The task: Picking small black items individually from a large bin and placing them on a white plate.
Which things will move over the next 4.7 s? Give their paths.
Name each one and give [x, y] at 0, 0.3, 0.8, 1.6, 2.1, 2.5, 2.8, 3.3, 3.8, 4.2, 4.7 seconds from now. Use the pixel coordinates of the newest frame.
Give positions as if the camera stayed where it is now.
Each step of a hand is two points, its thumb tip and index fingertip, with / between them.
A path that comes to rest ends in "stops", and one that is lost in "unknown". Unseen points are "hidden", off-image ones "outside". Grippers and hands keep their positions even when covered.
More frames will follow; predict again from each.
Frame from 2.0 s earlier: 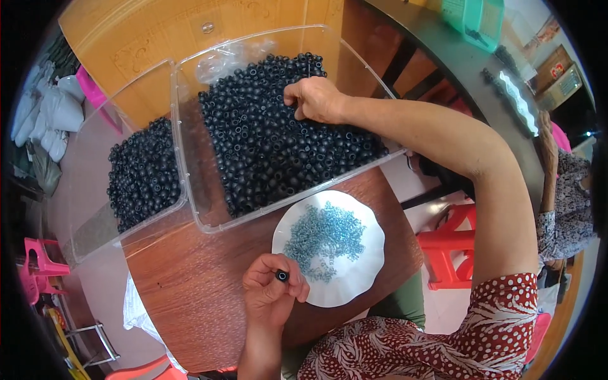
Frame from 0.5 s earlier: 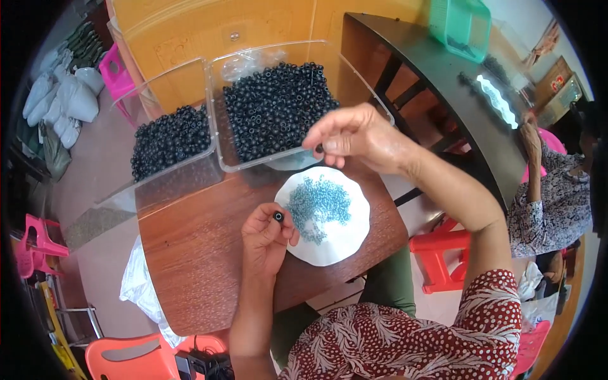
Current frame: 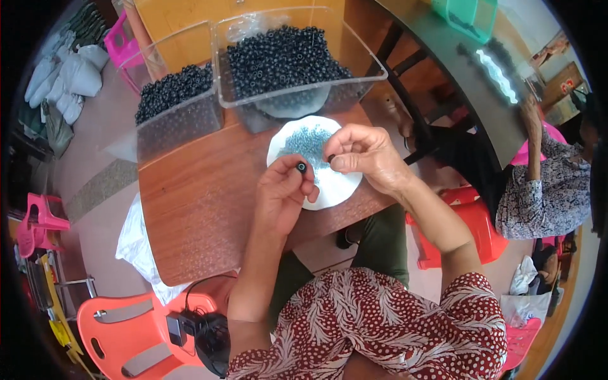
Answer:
round black plastic bead: [301, 167] [328, 197] [338, 202] [352, 207] [354, 209] [359, 210] [351, 210] [338, 209] [152, 89] hidden hidden
small black plastic cap: [332, 159] [340, 194] [348, 204] [360, 209] [362, 211] hidden hidden hidden hidden hidden hidden
left hand: [296, 170]/[300, 162] [325, 198]/[328, 190] [337, 206]/[338, 197] [352, 211]/[352, 201] [355, 212]/[356, 204] [359, 213]/[360, 205] [362, 219]/[362, 211] [335, 211]/[337, 204] [153, 93]/[150, 87] [166, 81]/[159, 59] [283, 79]/[281, 71]
right hand: [333, 164]/[330, 153] [345, 200]/[343, 188] [353, 209]/[353, 201] [366, 210]/[366, 203] [368, 210]/[372, 205] [368, 212]/[364, 195] [367, 220]/[358, 200] [347, 215]/[338, 195] [332, 171]/[323, 166] [326, 179]/[322, 174] [326, 180]/[327, 173]

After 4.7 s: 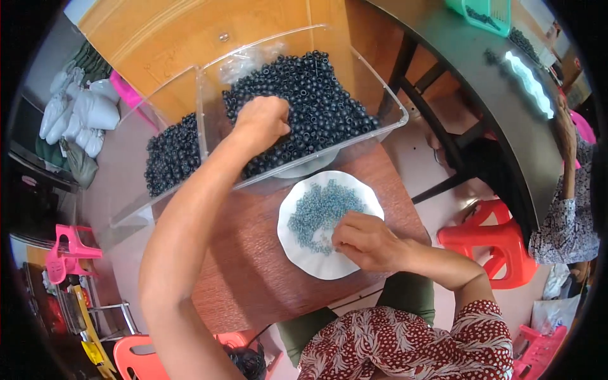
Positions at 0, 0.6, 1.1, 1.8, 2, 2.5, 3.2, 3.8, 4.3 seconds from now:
round black plastic bead: hidden [282, 111] [303, 229] [323, 243] [325, 242] [322, 250] [324, 250] stops
tiny translucent blue ring: hidden [343, 238] [340, 246] [339, 254] [340, 256] [335, 259] [337, 255] [328, 261] hidden
left hand: [286, 127]/[282, 118] [278, 112]/[280, 105] [296, 238]/[304, 219] [315, 245]/[320, 231] [317, 243]/[324, 230] [320, 253]/[321, 239] [324, 254]/[321, 239] stops
right hand: [342, 245]/[342, 242] [348, 243]/[347, 236] [342, 253]/[344, 240] [343, 260]/[343, 250] [344, 263]/[346, 250] [340, 264]/[334, 256] [341, 261]/[340, 248] [334, 265]/[333, 257] [335, 258]/[335, 251]

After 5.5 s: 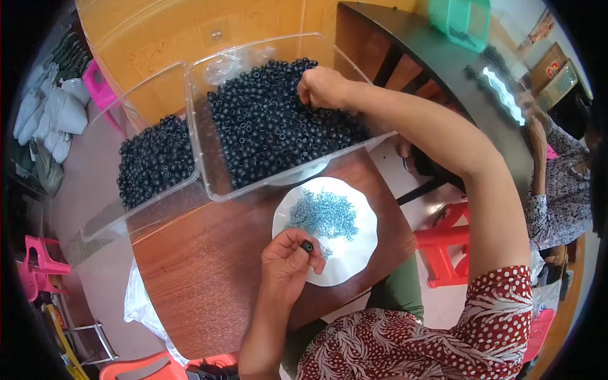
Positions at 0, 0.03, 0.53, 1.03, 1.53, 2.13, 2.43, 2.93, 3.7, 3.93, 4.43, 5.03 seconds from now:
round black plastic bead: [307, 246] [307, 247] [311, 246] [312, 247] [308, 241] [307, 254] [328, 285] [352, 295] [357, 300] [363, 297] stops
small black plastic cap: hidden hidden hidden hidden [287, 108] [335, 242] [357, 279] [376, 296] [381, 304] [379, 310] [377, 309] [376, 306]
left hand: [303, 250]/[308, 238] [302, 252]/[307, 239] [307, 251]/[312, 241] [311, 250]/[314, 240] [303, 246]/[307, 236] [301, 259]/[307, 243] [322, 291]/[326, 273] [348, 300]/[351, 288] [352, 304]/[356, 293] [357, 301]/[360, 290] [361, 302]/[364, 288] [363, 297]/[365, 288]
right hand: [313, 98]/[306, 100] [313, 98]/[306, 101] [286, 98]/[277, 101] [280, 108]/[275, 107] [292, 109]/[290, 104] [340, 246]/[332, 235] [362, 283]/[356, 272] [380, 298]/[376, 291] [387, 308]/[383, 296] [386, 312]/[385, 305] [381, 312]/[385, 306] [381, 308]/[384, 306]

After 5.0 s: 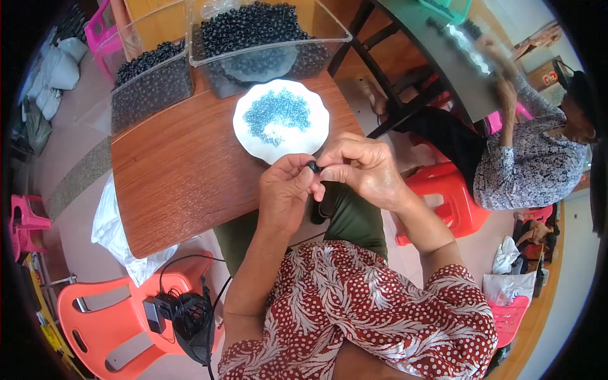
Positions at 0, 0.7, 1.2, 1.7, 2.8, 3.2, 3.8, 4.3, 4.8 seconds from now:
round black plastic bead: [313, 166] [315, 167] [314, 164] [315, 163] [318, 165] [322, 174] [316, 166] [315, 179] hidden
left hand: [309, 168]/[312, 160] [310, 167]/[315, 160] [308, 166]/[314, 158] [310, 164]/[313, 156] [313, 167]/[315, 160] [319, 174]/[321, 170] [309, 167]/[315, 162] [311, 178]/[313, 173] [249, 153]/[247, 143]
right hand: [325, 174]/[327, 168] [326, 165]/[321, 161] [331, 156]/[320, 154] [327, 165]/[322, 159] [328, 170]/[313, 154] [326, 179]/[317, 168] [327, 164]/[312, 157] [321, 182]/[313, 171] [312, 169]/[299, 157]

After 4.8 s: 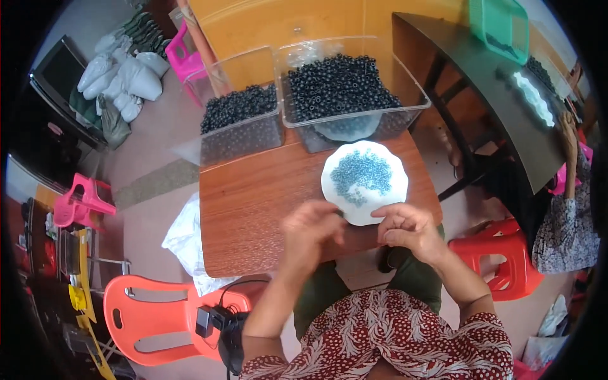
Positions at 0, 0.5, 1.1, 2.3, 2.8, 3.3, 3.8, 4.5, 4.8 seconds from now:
round black plastic bead: hidden hidden hidden [339, 95] [355, 170] [361, 195] [329, 210] [327, 217] [331, 217]
left hand: [336, 216]/[335, 207] [211, 104]/[198, 86] [357, 195]/[357, 187] [352, 180]/[351, 175] [337, 171]/[342, 165] [353, 193]/[355, 184] [327, 213]/[330, 204] [324, 219]/[327, 211] [328, 219]/[330, 211]
right hand: [387, 237]/[378, 224] [402, 229]/[394, 224] [406, 177]/[401, 173] [348, 97]/[341, 93] [364, 178]/[357, 161] [371, 200]/[365, 190] [379, 201]/[375, 196] [381, 195]/[375, 191] [377, 199]/[373, 197]

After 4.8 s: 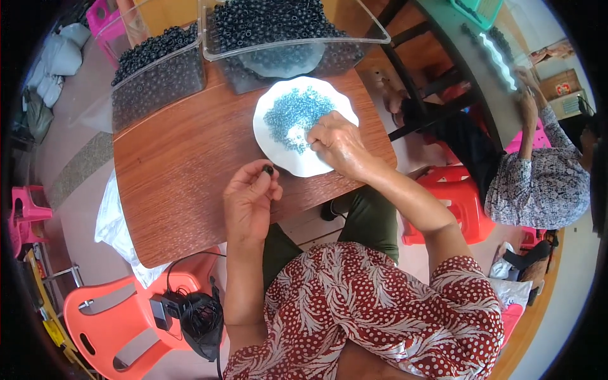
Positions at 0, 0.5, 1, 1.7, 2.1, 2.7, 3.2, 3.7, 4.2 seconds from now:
round black plastic bead: [268, 170] [276, 166] [298, 165] [313, 175] [291, 160] [271, 135] [267, 140] [267, 141] [264, 136]
tiny translucent blue ring: [309, 144] [316, 143] [314, 165] hidden hidden hidden hidden hidden hidden
left hand: [264, 173]/[266, 163] [275, 168]/[277, 158] [296, 167]/[298, 156] [312, 178]/[313, 166] [287, 162]/[289, 154] [268, 135]/[271, 129] [263, 139]/[268, 136] [261, 140]/[268, 137] [258, 136]/[263, 132]
right hand: [319, 142]/[315, 140] [322, 143]/[325, 136] [322, 166]/[327, 159] [323, 179]/[330, 169] [344, 101]/[349, 100] [289, 19]/[282, 20] [301, 23]/[294, 27] [284, 38]/[273, 37] [278, 17]/[276, 18]

